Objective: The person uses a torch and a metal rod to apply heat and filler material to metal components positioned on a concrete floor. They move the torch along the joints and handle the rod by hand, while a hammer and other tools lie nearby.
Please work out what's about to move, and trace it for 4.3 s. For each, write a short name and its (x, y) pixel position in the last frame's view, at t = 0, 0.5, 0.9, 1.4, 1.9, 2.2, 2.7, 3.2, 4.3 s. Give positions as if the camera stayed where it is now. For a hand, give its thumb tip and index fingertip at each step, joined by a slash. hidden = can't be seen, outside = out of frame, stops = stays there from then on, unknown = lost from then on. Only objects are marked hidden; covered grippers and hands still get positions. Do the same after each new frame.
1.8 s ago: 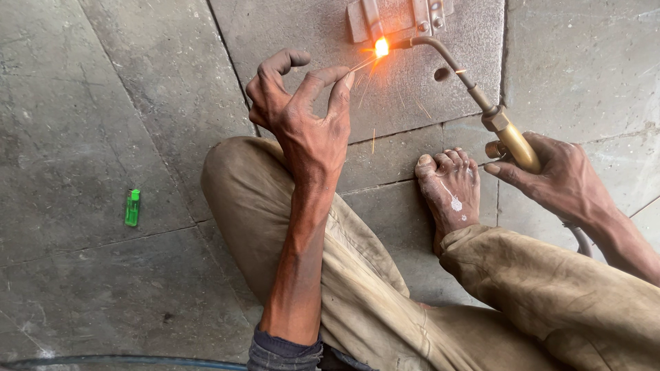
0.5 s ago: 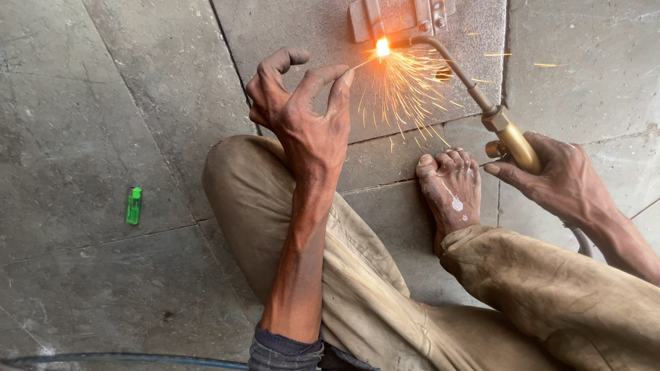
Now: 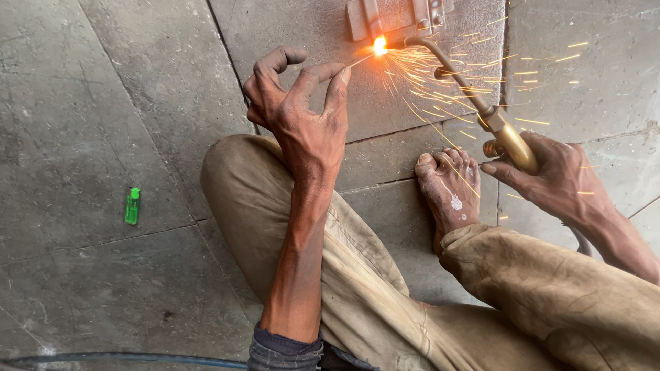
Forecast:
brass gas welding torch: (492, 118) (498, 114) (611, 60) (540, 94) (540, 85) (541, 85) (540, 86) (542, 82) (574, 69)
short filler rod stub: (359, 62) (340, 56) outside (362, 32) (370, 28) (371, 28) (370, 29) (346, 5) (382, 26)
left hand: (351, 81)/(342, 77) (305, 63)/(310, 78) outside/(291, 0) (357, 36)/(342, 24) (361, 28)/(345, 17) (362, 28)/(345, 18) (361, 31)/(344, 22) outside/(303, 0) (371, 21)/(359, 11)
right hand: (486, 174)/(496, 153) (500, 165)/(507, 143) (437, 175)/(443, 147) (425, 179)/(425, 158) (433, 176)/(428, 159) stops

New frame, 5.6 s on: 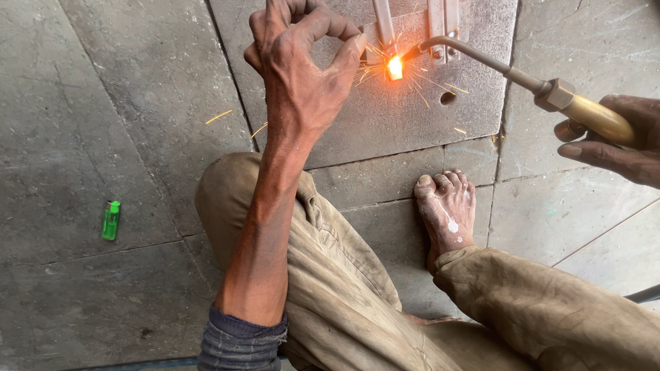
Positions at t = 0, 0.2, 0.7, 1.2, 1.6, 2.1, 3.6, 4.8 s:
brass gas welding torch: (554, 95) (555, 95) (557, 97) (558, 98) (557, 95) (564, 95) outside hidden
short filler rod stub: (375, 50) (377, 50) (376, 52) (375, 51) (375, 51) (378, 54) (516, 134) (516, 134)
left hand: (363, 49)/(352, 41) (365, 49)/(351, 42) (366, 52)/(353, 45) (364, 53)/(350, 45) (365, 54)/(353, 48) (365, 56)/(353, 50) (411, 184)/(408, 160) outside
right hand: (426, 198)/(422, 179) (425, 199)/(422, 179) (427, 199)/(422, 178) (428, 196)/(422, 178) (428, 200)/(423, 180) (428, 192)/(425, 179) outside (434, 216)/(431, 192)

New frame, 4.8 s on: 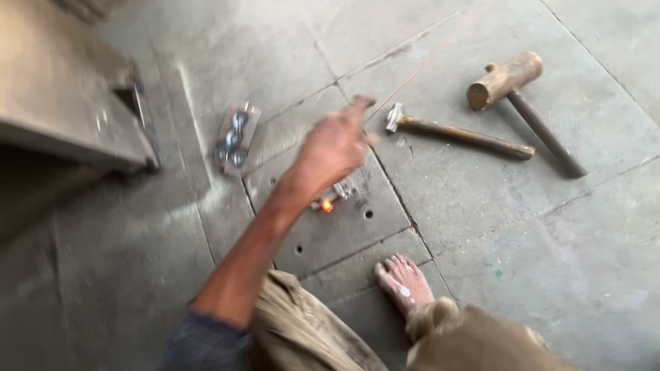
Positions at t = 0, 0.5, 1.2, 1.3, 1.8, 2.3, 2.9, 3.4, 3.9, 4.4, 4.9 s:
brass gas welding torch: hidden hidden (540, 246) (509, 236) (455, 242) (449, 240) (447, 241) (448, 243) (443, 227) (420, 235) (428, 232)
long copper filler rod: (404, 85) (420, 208) (351, 247) (341, 224) (339, 223) (340, 218) (338, 219) (320, 230) (247, 224) (171, 219) (195, 223)
copper filler rod offcut: hidden hidden hidden hidden hidden hidden hidden (442, 125) (428, 152) stops
left hand: (361, 143)/(358, 114) (358, 251)/(354, 238) (342, 269)/(333, 257) (333, 268)/(322, 256) (331, 250)/(327, 251) (331, 243)/(328, 251) (330, 244)/(327, 251) (325, 229)/(323, 231) (268, 197)/(274, 199) (231, 233)/(232, 232) (226, 222)/(224, 223)
right hand: (397, 280)/(387, 263) (390, 276)/(387, 259) (390, 274)/(397, 259) (390, 274)/(399, 259) (381, 267)/(392, 257) (380, 267)/(391, 257) (379, 269)/(390, 258) (380, 269)/(383, 258) (435, 261)/(438, 254) (420, 270)/(429, 259) (436, 272)/(443, 257)

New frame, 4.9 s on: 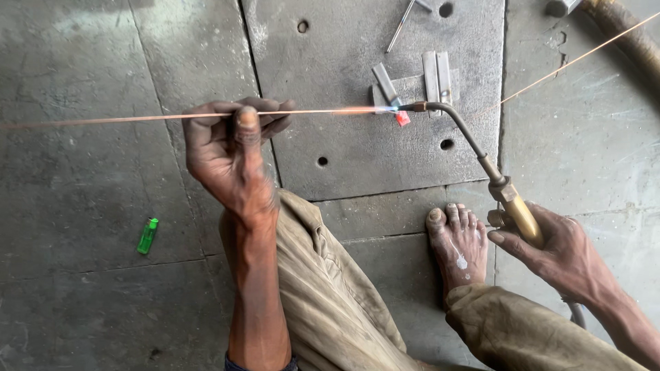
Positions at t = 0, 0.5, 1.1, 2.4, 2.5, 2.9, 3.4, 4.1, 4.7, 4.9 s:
brass gas welding torch: (502, 189) (506, 185) (506, 184) (510, 182) (513, 183) (517, 185) (520, 184) stops
long copper filler rod: (196, 115) (203, 111) (209, 109) (222, 99) (222, 98) (225, 97) stops
left hand: (247, 110)/(240, 108) (271, 106)/(265, 104) (277, 106)/(270, 102) (301, 106)/(292, 97) (302, 105)/(292, 97) stops
right hand: (494, 243)/(500, 222) (499, 239)/(504, 218) (499, 238)/(506, 216) (509, 239)/(531, 227) (511, 240)/(533, 226) (522, 244)/(553, 241) (525, 246)/(553, 236) (524, 245)/(542, 229) (525, 243)/(547, 228) (526, 245)/(549, 229)

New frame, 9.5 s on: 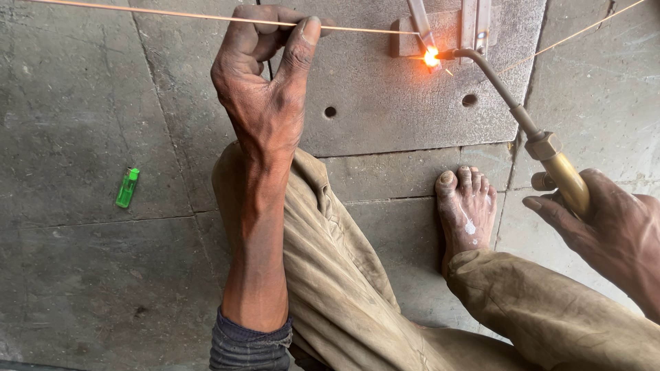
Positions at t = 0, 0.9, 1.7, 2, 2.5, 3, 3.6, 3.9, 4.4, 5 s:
left hand: (312, 30)/(300, 28) (299, 24)/(290, 22) (296, 26)/(287, 21) (295, 24)/(288, 23) (297, 26)/(288, 24) (298, 26)/(288, 25) (298, 28)/(288, 27) (298, 30)/(287, 28) (295, 30)/(284, 31) (303, 33)/(291, 34)

